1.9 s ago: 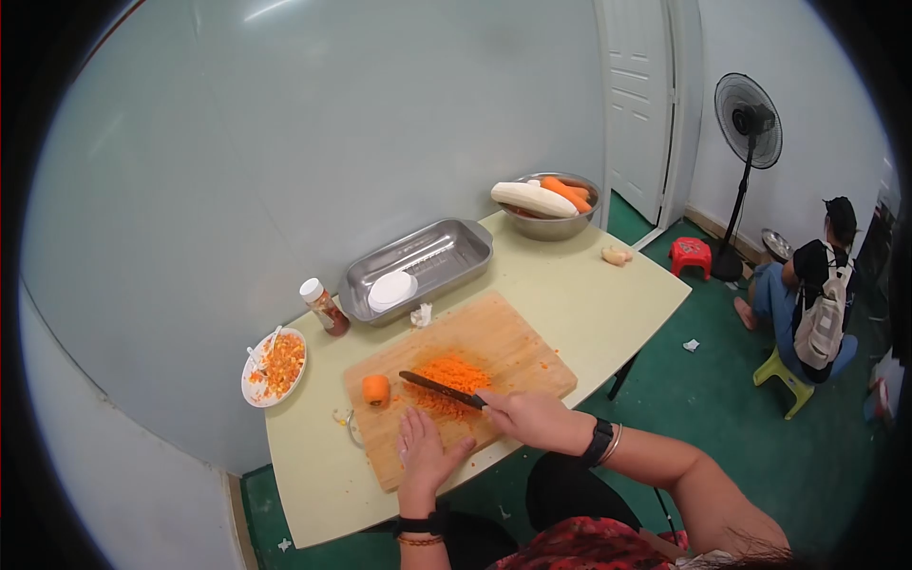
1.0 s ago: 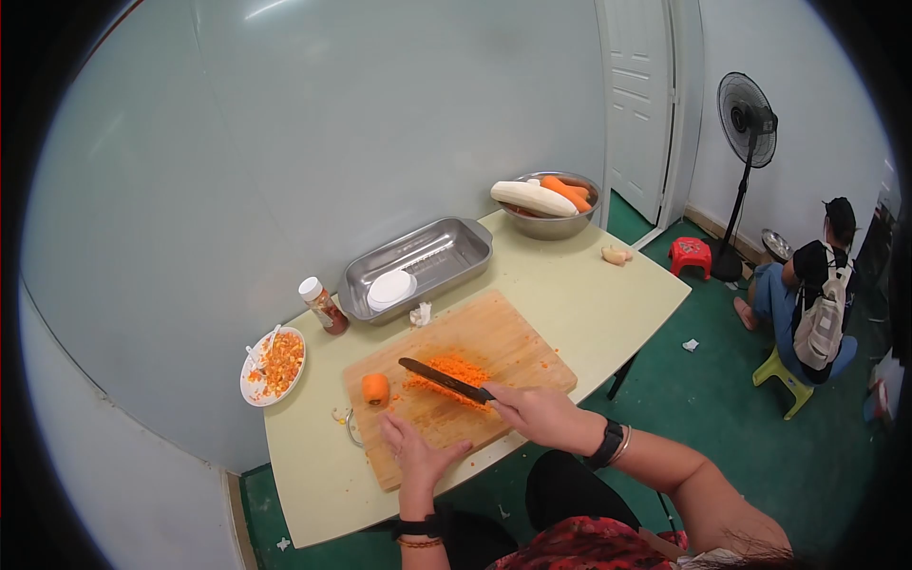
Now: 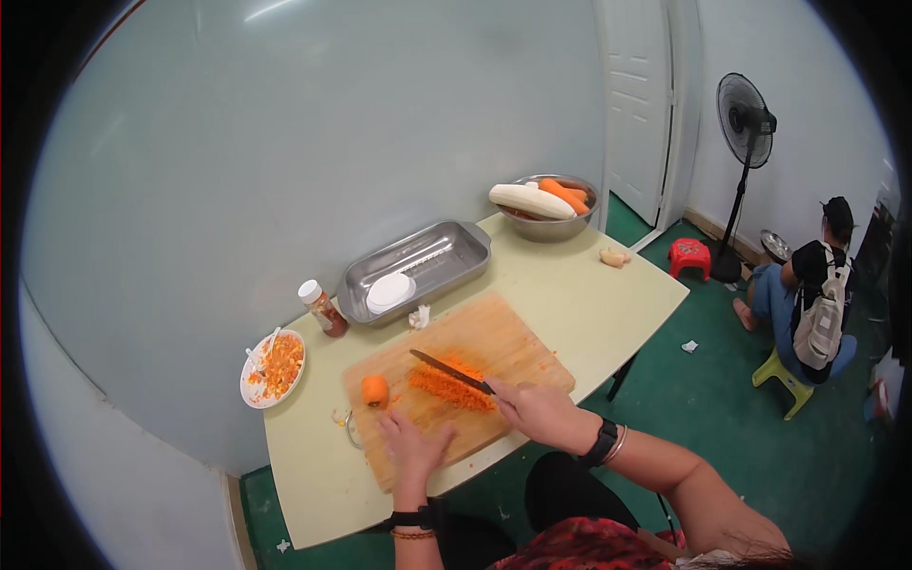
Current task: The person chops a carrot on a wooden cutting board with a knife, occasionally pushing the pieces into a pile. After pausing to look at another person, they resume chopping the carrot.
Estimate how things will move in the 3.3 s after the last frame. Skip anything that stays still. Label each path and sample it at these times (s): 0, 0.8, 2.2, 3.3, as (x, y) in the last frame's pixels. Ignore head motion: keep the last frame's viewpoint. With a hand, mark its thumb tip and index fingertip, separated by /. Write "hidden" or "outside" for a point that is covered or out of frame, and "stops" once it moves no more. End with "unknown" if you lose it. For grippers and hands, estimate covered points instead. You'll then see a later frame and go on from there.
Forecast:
black kitchen knife: (465, 379) (472, 374) (458, 387) (450, 393)
left hand: (454, 427)/(391, 410) (471, 442)/(412, 411) (478, 432)/(419, 406) (474, 449)/(410, 413)

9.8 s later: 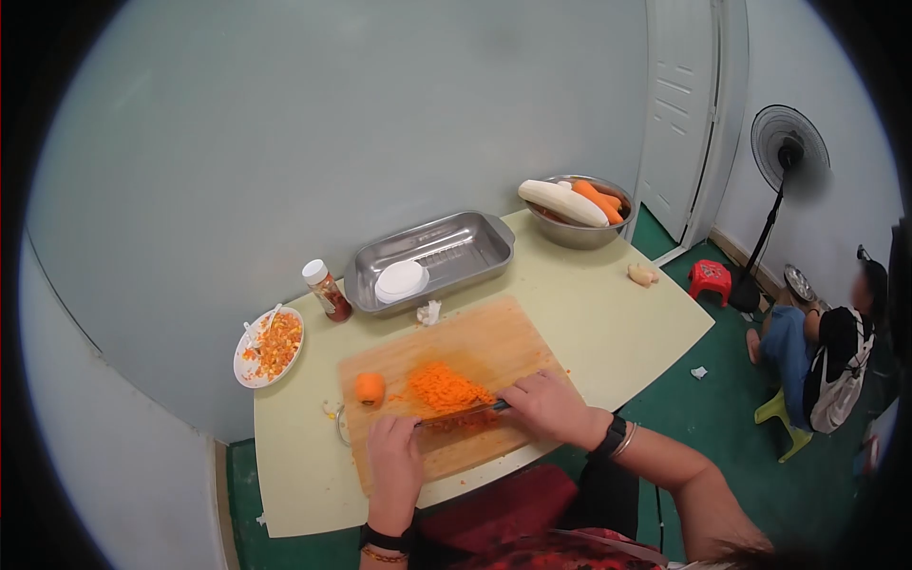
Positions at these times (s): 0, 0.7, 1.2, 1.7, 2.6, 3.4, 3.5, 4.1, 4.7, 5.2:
black kitchen knife: (482, 410) (475, 375) (469, 365) (468, 367) (462, 361) (459, 360) (459, 355) (469, 367) (475, 372) (478, 387)
left hand: (413, 433)/(418, 423) (414, 408)/(412, 404) (407, 397)/(405, 399) (405, 395)/(404, 398) (399, 387)/(397, 392) (398, 385)/(397, 387) (398, 385)/(397, 386) (409, 396)/(405, 393) (412, 407)/(411, 399) (414, 412)/(412, 407)
right hand: (509, 418)/(506, 399) (508, 368)/(492, 363) (497, 360)/(484, 354) (495, 358)/(482, 354) (486, 350)/(475, 348) (487, 347)/(471, 345) (486, 347)/(470, 343) (497, 359)/(479, 355) (506, 368)/(483, 364) (510, 378)/(486, 374)

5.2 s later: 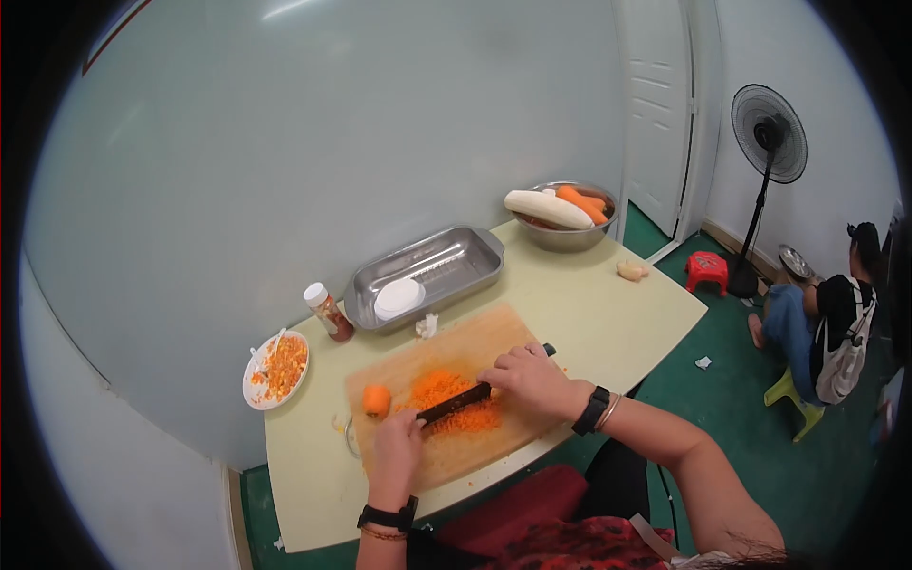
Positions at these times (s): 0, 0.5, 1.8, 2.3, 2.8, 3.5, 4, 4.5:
right hand: (507, 379)/(483, 377) (513, 384)/(490, 381) (515, 386)/(495, 384) (513, 383)/(491, 380) (507, 381)/(486, 378) (513, 380)/(491, 377) (519, 388)/(499, 386) (518, 387)/(496, 384)

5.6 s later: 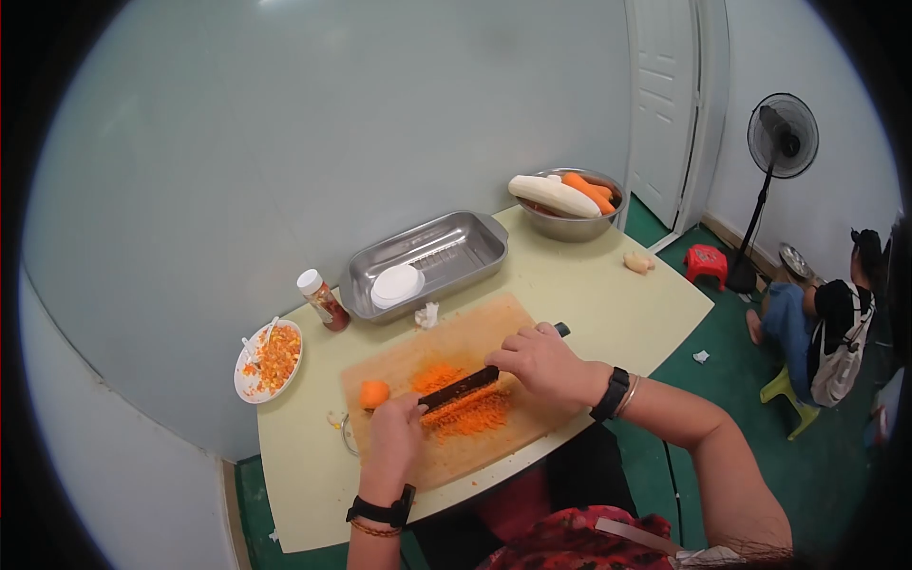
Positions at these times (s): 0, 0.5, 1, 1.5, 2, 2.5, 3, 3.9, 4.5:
black kitchen knife: (487, 375) (487, 378) (510, 405) (492, 382) (487, 379) (485, 380) (484, 375) stops
left hand: (421, 412)/(419, 407) (419, 406)/(420, 403) (437, 438)/(436, 437) (423, 414)/(423, 416) (416, 409)/(419, 407) (413, 406)/(414, 407) (418, 403)/(418, 400) (417, 393)/(416, 389) (414, 391)/(409, 379)
right hand: (516, 371)/(494, 368) (515, 367)/(494, 365) (536, 394)/(513, 392) (522, 376)/(499, 374) (518, 373)/(494, 371) (513, 370)/(493, 369) (513, 368)/(494, 364) (507, 357)/(491, 355) (507, 371)/(501, 361)

